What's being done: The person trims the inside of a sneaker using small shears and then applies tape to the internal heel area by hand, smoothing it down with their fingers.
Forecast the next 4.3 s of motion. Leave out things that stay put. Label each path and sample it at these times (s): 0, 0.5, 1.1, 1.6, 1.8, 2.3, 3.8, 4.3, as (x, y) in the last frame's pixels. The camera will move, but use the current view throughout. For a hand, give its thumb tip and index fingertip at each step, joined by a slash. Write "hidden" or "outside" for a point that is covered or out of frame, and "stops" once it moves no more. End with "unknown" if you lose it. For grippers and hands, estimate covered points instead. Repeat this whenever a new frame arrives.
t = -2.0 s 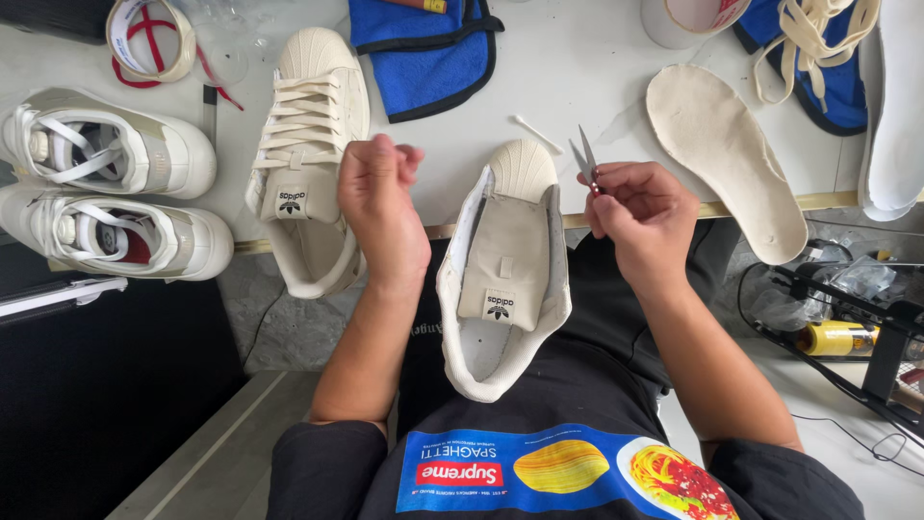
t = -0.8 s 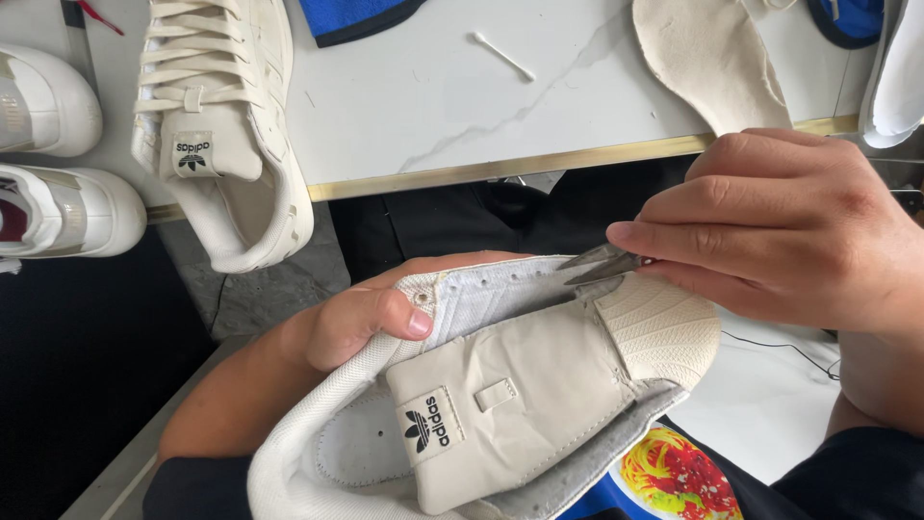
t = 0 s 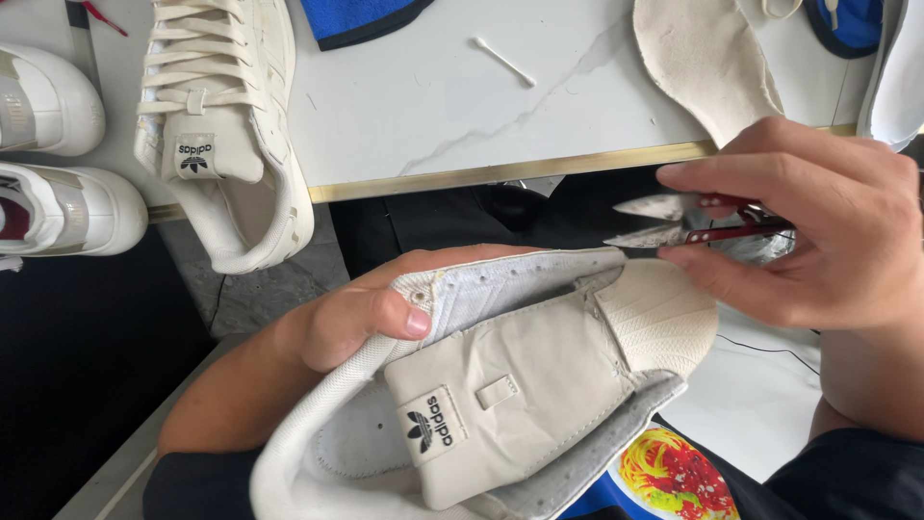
unlaced cream Adidas sneaker: (491, 387) (512, 338) (490, 215) (505, 215) (509, 217) (502, 215) (510, 202) (479, 211)
red-handled thread shears: (700, 221) (667, 180) (574, 319) hidden hidden hidden (520, 292) (694, 232)
left hand: (435, 332)/(552, 267) (448, 337)/(517, 209) (411, 266)/(412, 115) (427, 268)/(422, 119) (435, 288)/(424, 141) (426, 252)/(415, 121) (431, 292)/(393, 135) (404, 266)/(388, 125)
right hand: (662, 247)/(668, 174) (606, 216)/(640, 158) (508, 309)/(585, 287) outside/(768, 32) outside/(746, 13) outside/(748, 45) (506, 309)/(481, 235) (565, 252)/(634, 246)

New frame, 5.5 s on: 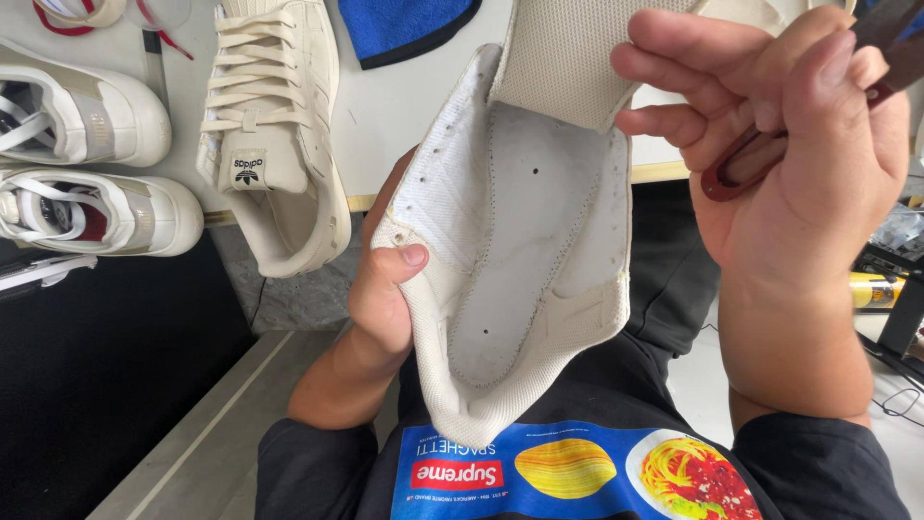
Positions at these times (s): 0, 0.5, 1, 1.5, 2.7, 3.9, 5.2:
unlaced cream Adidas sneaker: (517, 231) (501, 175) (488, 171) (508, 185) (462, 221) (484, 174) (476, 168)
red-handled thread shears: (823, 116) (799, 93) (679, 172) (678, 152) (599, 21) outside outside
stack of white insoles: (908, 129) (908, 129) (908, 129) (908, 129) (908, 129) (908, 129) outside
left hand: (425, 254)/(466, 133) (459, 253)/(421, 135) (491, 284)/(442, 163) (495, 325)/(455, 198) (411, 260)/(383, 160) (491, 237)/(484, 177) (468, 87)/(441, 12)
right hand: (829, 83)/(749, 137) (770, 88)/(732, 142) (593, 204)/(634, 171) (598, 176)/(620, 147) (604, 51)/outside (648, 69)/(659, 43) outside

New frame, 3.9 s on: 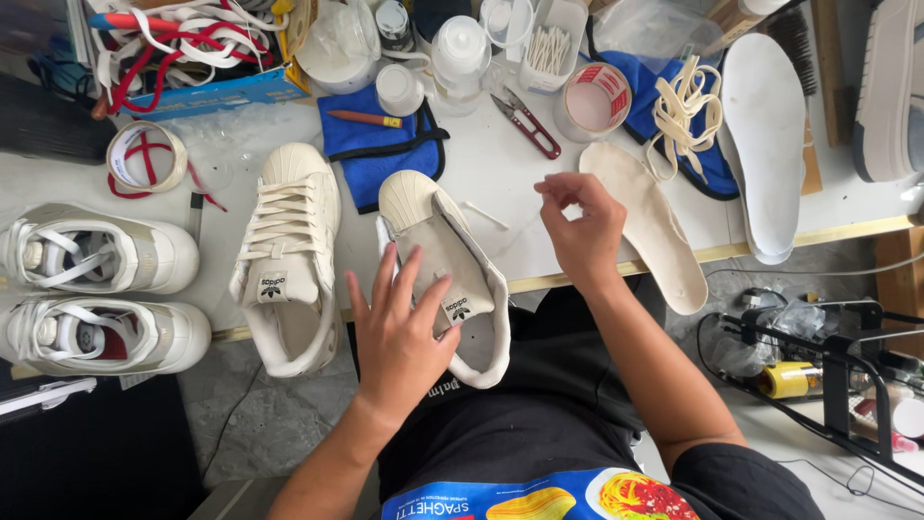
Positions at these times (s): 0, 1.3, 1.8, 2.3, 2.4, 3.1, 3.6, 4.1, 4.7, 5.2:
unlaced cream Adidas sneaker: (445, 274) (419, 274) (414, 269) (417, 268) (417, 270) (425, 271) (419, 274) (430, 276) (431, 271) (420, 280)
stack of white insoles: (765, 144) (837, 120) (764, 142) stops
gray and white chunky sneaker: (891, 90) (891, 90) (900, 121) outside outside outside stops
foam pump bottle with tan label: (744, 14) (744, 14) (744, 14) (744, 14) (744, 14) (744, 14) (744, 14) (744, 14) outside hidden
blue cloth with black trim: (671, 123) (671, 123) (671, 123) (671, 123) (671, 123) (671, 123) (637, 107) (669, 113) stops
bundle of cream shoelaces: (687, 113) (687, 113) (687, 113) (687, 113) (687, 113) (687, 113) (658, 155) (681, 124) stops
clear plastic bag: (650, 26) (650, 26) (650, 26) (650, 26) (650, 26) (650, 26) (650, 26) outside outside (620, 9)
left hand: (456, 323)/(445, 277) (427, 216)/(404, 171) (423, 215)/(400, 169) (428, 210)/(405, 162) (429, 211)/(405, 163) (434, 209)/(409, 162) (434, 212)/(406, 164) (438, 216)/(410, 162) (439, 215)/(412, 161) (404, 256)/(380, 214)
right hand: (549, 195)/(551, 179) (792, 201)/(818, 181) (904, 126)/outside outside outside (651, 76)/(673, 35) (633, 56)/(653, 77) (599, 37)/outside (666, 18)/outside (693, 58)/(708, 24)

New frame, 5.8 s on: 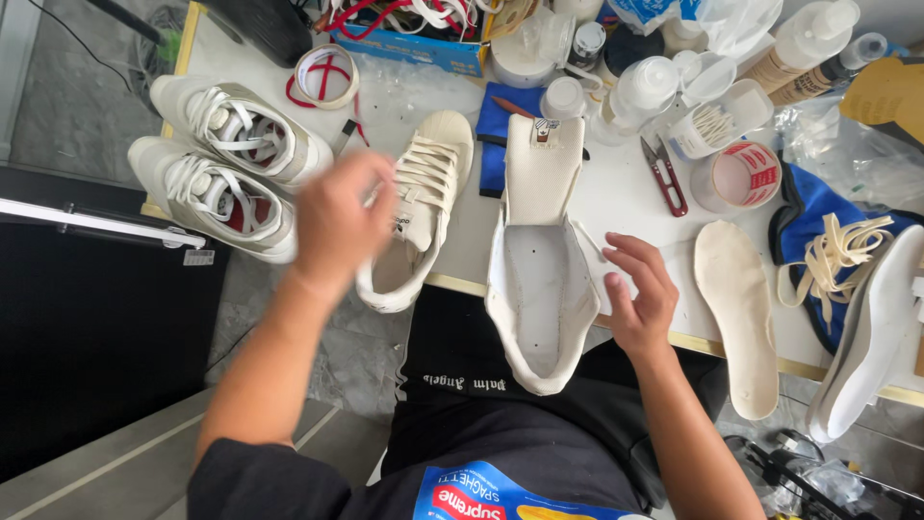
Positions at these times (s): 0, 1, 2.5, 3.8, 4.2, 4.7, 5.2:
unlaced cream Adidas sneaker: (540, 282) (540, 282) (556, 273) (563, 280) stops
small white lidded cup: (563, 98) (563, 98) (563, 98) (471, 61) (399, 71) (410, 77) (478, 99)
left hand: (386, 178)/(388, 174) (450, 105)/(444, 86) (580, 125)/(552, 123) (478, 91)/(456, 55) (410, 100)/(385, 74) (404, 103)/(406, 60) (463, 130)/(462, 85)
right hand: (605, 268)/(605, 252) (635, 262)/(631, 259) (638, 264)/(634, 258) (638, 254)/(628, 258) (634, 255)/(626, 257) stops

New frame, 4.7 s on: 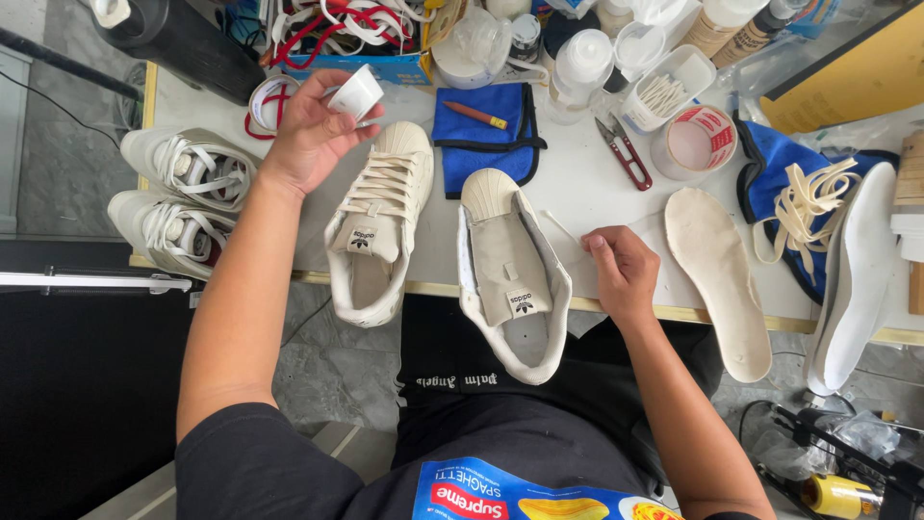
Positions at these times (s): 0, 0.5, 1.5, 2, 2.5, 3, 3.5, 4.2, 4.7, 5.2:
small white lidded cup: (355, 94) (410, 104) (381, 102) (371, 100) (390, 101) (415, 94) stops
white tape roll with red core: (694, 142) (694, 142) (694, 142) (694, 142) (694, 142) (710, 135) (591, 252) (586, 274) (586, 273) (565, 269)
left hand: (351, 119)/(349, 78) (398, 135)/(395, 93) (387, 120)/(372, 86) (370, 125)/(352, 99) (386, 127)/(366, 99) (458, 227)/(443, 189) (607, 297)/(595, 262) (575, 311)/(584, 305) (572, 318)/(577, 307) (563, 291)/(572, 283)
right hand: (596, 235)/(589, 239) (595, 234)/(590, 240) (595, 236)/(588, 241) (597, 235)/(590, 240) (600, 231)/(597, 233) (689, 158)/(693, 149) (597, 300)/(599, 289) (586, 321)/(625, 263) (589, 321)/(616, 305) (557, 320)/(578, 284)

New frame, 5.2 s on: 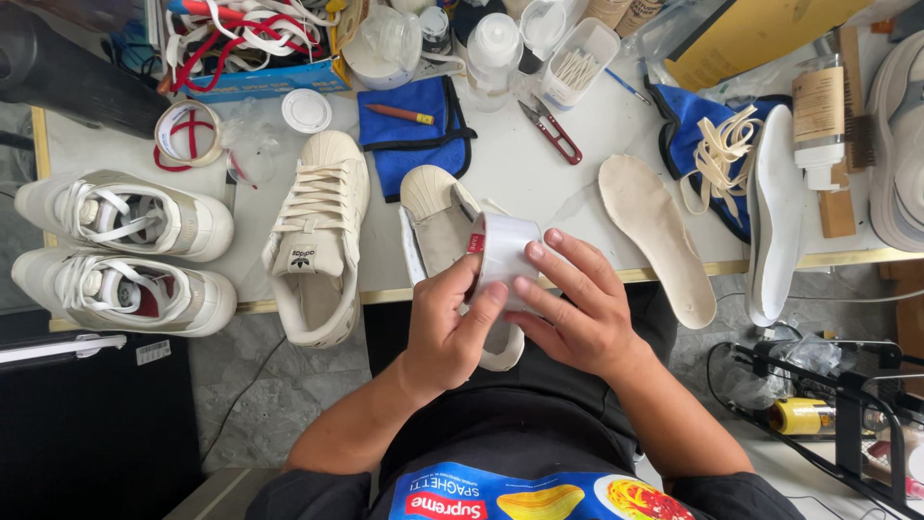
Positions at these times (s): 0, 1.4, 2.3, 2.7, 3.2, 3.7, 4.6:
white tape roll with red core: (505, 260) (497, 264) (499, 285) (494, 296) (496, 301) (499, 306) (499, 280)
left hand: (501, 286)/(510, 275) (518, 328)/(507, 256) (535, 338)/(520, 297) (527, 323)/(530, 298) (530, 321)/(532, 294) (535, 322)/(533, 293) (511, 326)/(502, 290)
right hand: (504, 312)/(516, 276) (515, 303)/(538, 278) (519, 331)/(542, 292) (506, 313)/(546, 288) (513, 312)/(539, 300) (526, 322)/(541, 321) (533, 325)/(548, 286)

